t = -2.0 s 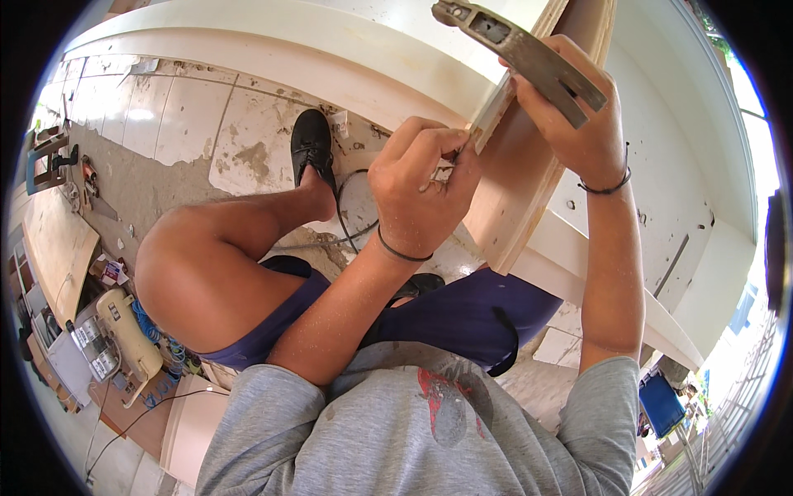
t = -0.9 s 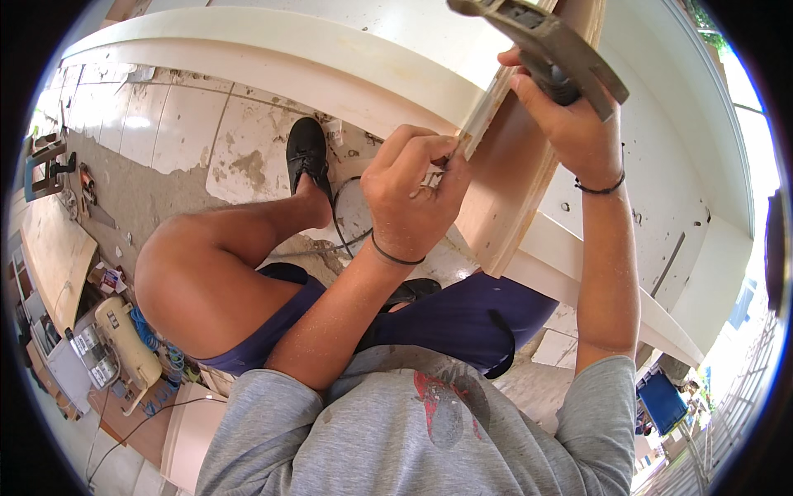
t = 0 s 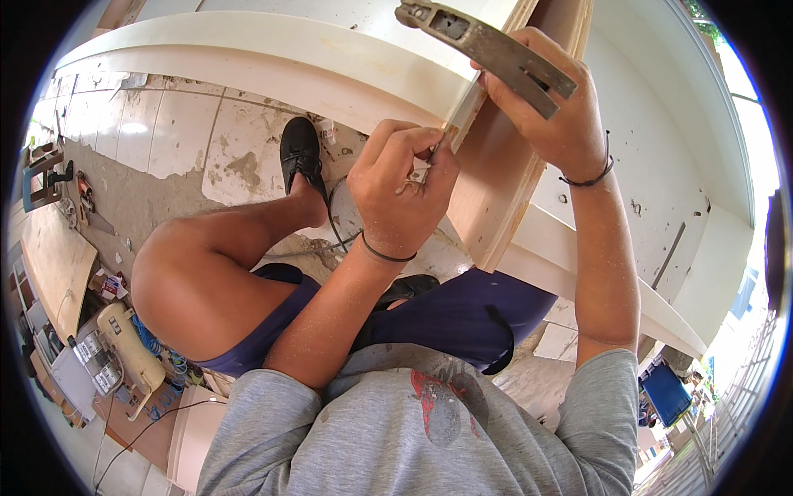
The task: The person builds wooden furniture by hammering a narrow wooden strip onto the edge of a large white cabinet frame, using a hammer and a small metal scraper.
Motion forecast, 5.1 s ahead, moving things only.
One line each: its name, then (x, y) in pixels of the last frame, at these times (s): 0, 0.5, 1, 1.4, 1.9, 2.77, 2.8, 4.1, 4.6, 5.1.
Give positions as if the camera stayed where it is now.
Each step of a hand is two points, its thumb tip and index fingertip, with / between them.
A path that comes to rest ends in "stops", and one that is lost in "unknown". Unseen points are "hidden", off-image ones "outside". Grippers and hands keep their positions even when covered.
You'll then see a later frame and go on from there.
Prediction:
claw hammer with black and orange grip: (504, 60) (509, 62) (510, 62) (508, 60) (515, 55) (561, 55) (565, 55) (554, 55) (563, 58) (565, 57)
right hand: (494, 77)/(483, 59) (496, 76)/(486, 60) (496, 76)/(485, 60) (496, 75)/(487, 60) (494, 73)/(490, 54) (522, 67)/(522, 50) (524, 67)/(523, 49) (521, 77)/(533, 54) (523, 65)/(524, 49) (526, 67)/(527, 52)

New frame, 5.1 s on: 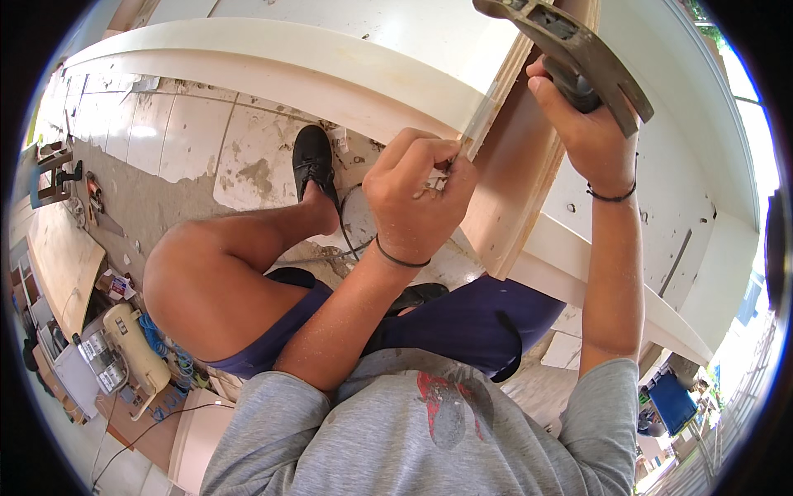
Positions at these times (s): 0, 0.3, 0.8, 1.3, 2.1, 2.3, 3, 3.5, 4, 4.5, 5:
claw hammer with black and orange grip: (574, 69) (573, 71) (568, 71) (569, 71) (512, 76) (491, 80) (510, 81) (510, 80) (517, 79) (548, 70) (606, 77)
right hand: (537, 80)/(538, 65) (538, 80)/(539, 63) (535, 81)/(536, 64) (535, 81)/(536, 63) (513, 89)/(519, 67) (503, 94)/(507, 67) (511, 92)/(513, 68) (514, 93)/(513, 66) (515, 92)/(514, 65) (519, 87)/(530, 70) (559, 128)/(574, 91)

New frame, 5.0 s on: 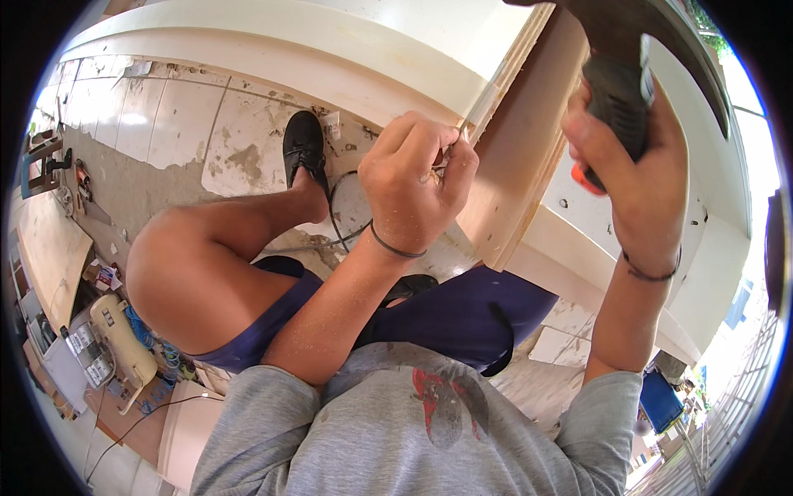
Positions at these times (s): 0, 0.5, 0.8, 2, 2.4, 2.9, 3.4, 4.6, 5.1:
claw hammer with black and orange grip: (616, 72) (628, 134) (629, 138) (576, 115) (561, 122) (579, 138) (573, 125) (585, 121) (558, 120)
right hand: (567, 118)/(581, 83) (583, 188)/(595, 135) (587, 194)/(596, 151) (565, 154)/(582, 125) (550, 162)/(569, 127) (547, 171)/(569, 136) (552, 167)/(573, 130) (561, 158)/(586, 126) (552, 158)/(571, 131)

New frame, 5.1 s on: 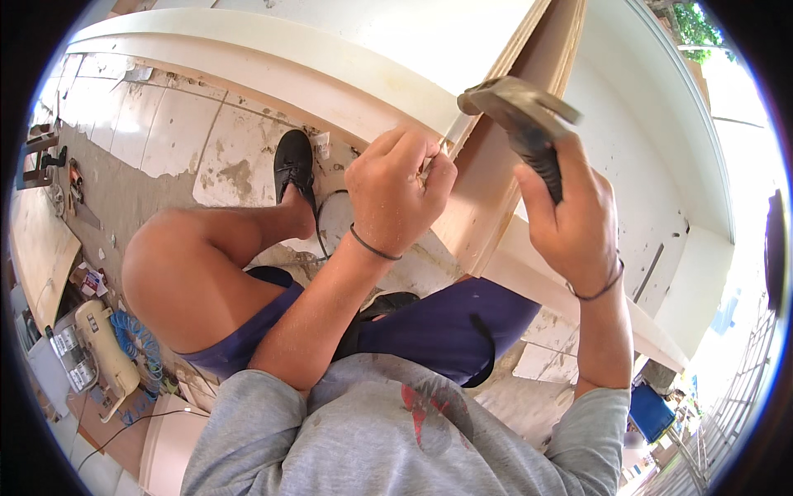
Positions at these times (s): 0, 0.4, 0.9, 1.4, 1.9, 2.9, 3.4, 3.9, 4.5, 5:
claw hammer with black and orange grip: (529, 135) (526, 134) (565, 164) (539, 98) (508, 163) (365, 154) (355, 154) (348, 147) (352, 147) (358, 145)
small flat metal scraper blade: (455, 128) (454, 128) (457, 125) (363, 63) (471, 169) (515, 119) (484, 127) (492, 121) (483, 128) (480, 127)
left hand: (437, 152)/(427, 156) (437, 156)/(429, 160) (437, 153)/(429, 157) (355, 104)/(354, 113) (444, 179)/(448, 179) (376, 141)/(384, 148) (358, 128)/(367, 140) (348, 125)/(356, 137) (349, 125)/(360, 135) (360, 116)/(371, 130)
right hand: (524, 170)/(541, 144) (524, 168)/(541, 141) (539, 184)/(570, 138) (501, 132)/(523, 110) (514, 201)/(511, 169) (537, 131)/(509, 111) (487, 131)/(490, 114) (488, 126)/(489, 106) (483, 129)/(485, 111) (482, 120)/(485, 108)

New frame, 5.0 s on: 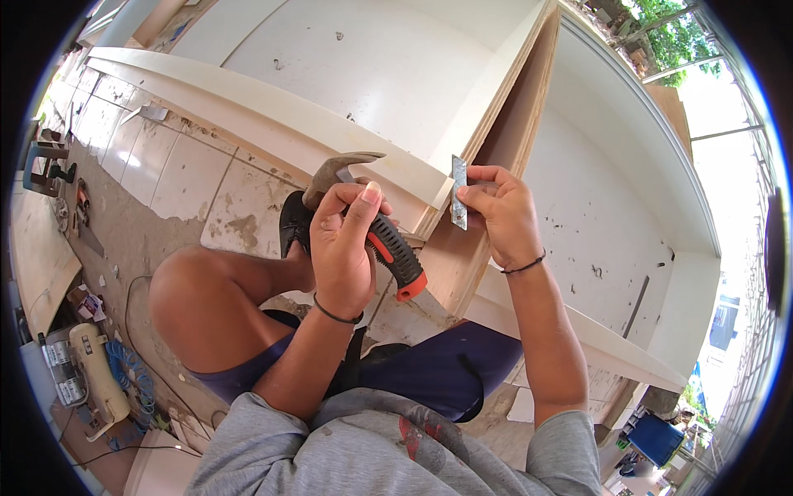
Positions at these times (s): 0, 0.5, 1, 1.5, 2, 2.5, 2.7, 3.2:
claw hammer with black and orange grip: (363, 211) (351, 207) (343, 209) (408, 273) (380, 297) (435, 263) (490, 218) (490, 221)
small flat metal scraper blade: (458, 192) (485, 143) (466, 205) (446, 285) (376, 307) (371, 324) (353, 297) (320, 258)
left hand: (365, 189)/(372, 199) (350, 186)/(357, 193) (347, 184)/(355, 187) (445, 296)/(436, 263) (362, 287)/(377, 301) (366, 305)/(381, 316) (342, 280)/(359, 291) (329, 262)/(330, 269)
right hand: (459, 187)/(463, 175) (480, 158)/(478, 140) (450, 214)/(454, 207) (439, 308)/(456, 240) (433, 308)/(420, 272) (425, 301)/(434, 274) (468, 253)/(489, 228) (475, 255)/(493, 236)

